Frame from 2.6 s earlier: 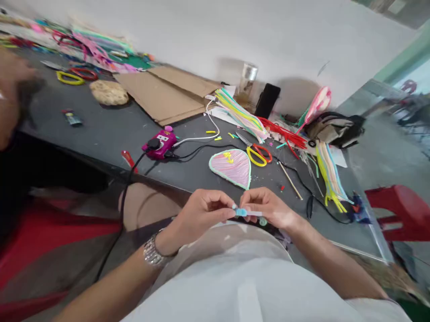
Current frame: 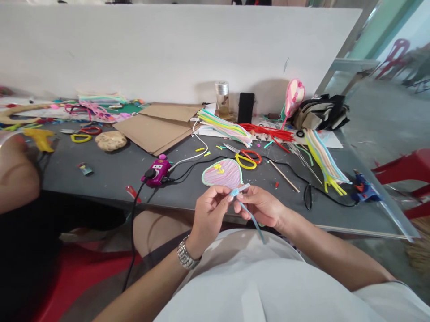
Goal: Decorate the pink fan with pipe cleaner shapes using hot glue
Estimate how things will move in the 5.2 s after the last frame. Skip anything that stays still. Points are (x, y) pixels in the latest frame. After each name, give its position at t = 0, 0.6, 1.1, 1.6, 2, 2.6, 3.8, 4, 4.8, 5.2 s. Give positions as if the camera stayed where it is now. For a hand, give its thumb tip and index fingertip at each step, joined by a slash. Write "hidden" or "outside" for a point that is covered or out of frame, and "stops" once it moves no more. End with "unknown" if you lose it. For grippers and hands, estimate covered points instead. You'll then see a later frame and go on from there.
light blue pipe cleaner: (243, 207) (247, 208) (236, 194) (239, 197) (236, 197) (236, 188) (238, 184) (238, 182) (258, 220) (272, 225)
translucent glue stick: (243, 188) (243, 184) (241, 186) (247, 193) (243, 191) (220, 225) (210, 228) (214, 230) (220, 232) (229, 215)
left hand: (237, 194)/(232, 196) (241, 192)/(234, 194) (238, 198)/(233, 198) (236, 199)/(235, 201) (235, 200)/(233, 201) (240, 193)/(235, 199) (241, 187)/(233, 197) (241, 186)/(233, 195) (238, 221)/(236, 227) (224, 217)/(225, 222)
right hand: (235, 195)/(234, 200) (235, 195)/(239, 197) (235, 199)/(240, 199) (239, 203)/(244, 206) (234, 200)/(241, 199) (239, 196)/(242, 198) (241, 193)/(243, 200) (243, 190)/(240, 195) (247, 219)/(247, 229) (254, 206)/(258, 211)

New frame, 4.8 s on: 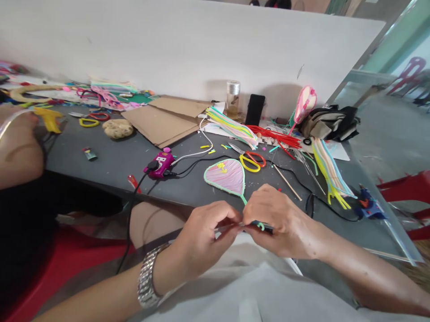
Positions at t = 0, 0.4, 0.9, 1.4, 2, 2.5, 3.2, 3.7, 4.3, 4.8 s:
light blue pipe cleaner: (261, 226) (275, 233) (275, 189) (267, 180) (262, 177) (261, 174) (262, 182) (259, 184) (256, 186) (249, 185)
translucent glue stick: (220, 234) (230, 215) (186, 139) (202, 137) (206, 138) stops
left hand: (240, 225)/(237, 231) (226, 219)/(226, 224) (216, 145)/(219, 144) (233, 141)/(234, 140) (264, 174)/(267, 185) (258, 185)/(256, 178) (250, 196)/(252, 191) (251, 198)/(252, 198) (246, 199)/(246, 203) (247, 202)/(245, 211)
right hand: (249, 224)/(249, 234) (258, 211)/(261, 217) (276, 172)/(277, 169) (271, 170)/(270, 164) (265, 179)/(258, 170) (262, 190)/(263, 189) (263, 195)/(260, 197) (258, 202)/(261, 198) (255, 202)/(254, 206) (254, 204)/(254, 208)

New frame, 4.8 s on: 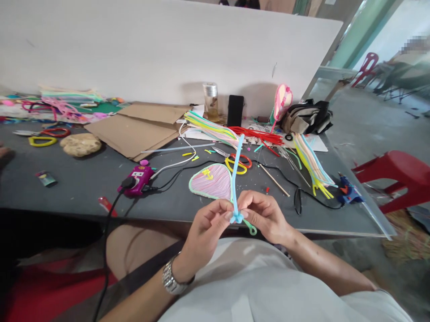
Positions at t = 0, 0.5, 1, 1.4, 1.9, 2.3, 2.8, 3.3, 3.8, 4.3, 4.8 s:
light blue pipe cleaner: (234, 192) (241, 197) (242, 200) (249, 190) (253, 197) (251, 200) (240, 190) (247, 193) (249, 202) (238, 195) (230, 237)
left hand: (233, 210)/(232, 220) (231, 210)/(231, 217) (233, 213)/(231, 222) (229, 212)/(226, 209) (229, 212)/(229, 211) (228, 217)/(229, 215) (225, 215)/(225, 215) (229, 211)/(226, 212) (230, 209)/(228, 209) (234, 207)/(233, 205) (235, 214)/(238, 205)
right hand: (240, 213)/(241, 216) (239, 217)/(240, 216) (236, 221)/(240, 221) (239, 207)/(240, 211) (238, 211)/(236, 215) (237, 216)/(234, 219) (234, 212)/(234, 215) (232, 209)/(230, 211) (232, 210)/(230, 206) (237, 203)/(235, 204) (240, 207)/(241, 210)

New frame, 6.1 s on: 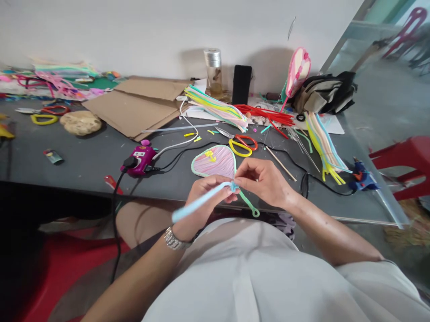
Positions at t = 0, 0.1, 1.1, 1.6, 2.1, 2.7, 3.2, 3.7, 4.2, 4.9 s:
light blue pipe cleaner: (214, 192) (209, 189) (216, 196) (217, 167) (225, 167) (232, 170) (226, 170) (229, 171) (229, 174) (233, 181)
left hand: (237, 188)/(236, 187) (235, 186)/(233, 183) (236, 192)/(230, 191) (230, 193)/(230, 191) (229, 192)/(231, 190) (231, 199)/(229, 199) (232, 202)/(229, 203) (234, 199)/(228, 200) (230, 197)/(227, 196) (233, 198)/(229, 200)
right hand: (234, 182)/(239, 184) (238, 182)/(240, 185) (238, 192)/(239, 194) (236, 188)/(231, 191) (238, 187)/(234, 190) (235, 193)/(236, 200) (238, 198)/(236, 202) (237, 197)/(237, 199) (237, 192)/(235, 193) (241, 194)/(240, 195)

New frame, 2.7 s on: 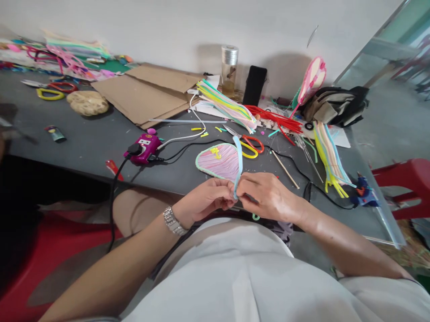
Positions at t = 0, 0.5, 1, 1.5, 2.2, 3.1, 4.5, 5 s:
light blue pipe cleaner: (240, 170) (234, 170) (236, 170) (236, 173) (239, 181) (244, 176) (251, 171) (253, 205)
left hand: (235, 199)/(233, 198) (237, 202)/(234, 203) (238, 199)/(233, 200) (235, 197)/(231, 196) (238, 198)/(234, 200) (237, 196)/(232, 197) (242, 191)/(235, 197) (233, 188)/(236, 189)
right hand: (241, 193)/(240, 200) (244, 199)/(240, 202) (242, 197)/(241, 200) (242, 192)/(241, 193) (246, 196)/(245, 196) (243, 196)/(242, 197) (246, 191)/(244, 196) (235, 187)/(242, 194)

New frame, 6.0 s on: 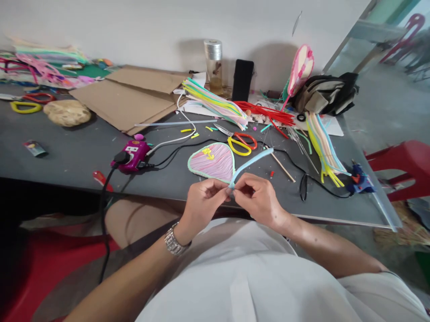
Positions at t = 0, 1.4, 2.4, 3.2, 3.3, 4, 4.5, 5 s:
light blue pipe cleaner: (242, 167) (233, 163) (225, 179) (226, 180) (226, 179) (225, 176) (222, 173) (219, 171)
left hand: (233, 190)/(230, 193) (226, 187)/(224, 184) (228, 183)/(224, 178) (225, 184)/(229, 183) (226, 183)/(228, 178) (226, 181)/(227, 182) (225, 177)/(225, 172) (223, 174)/(222, 172)
right hand: (236, 190)/(239, 197) (229, 183)/(231, 186) (227, 181)/(230, 181) (233, 182)/(233, 186) (232, 180)/(233, 182) (230, 179)/(232, 181) (223, 174)/(229, 176) (225, 177)/(226, 176)

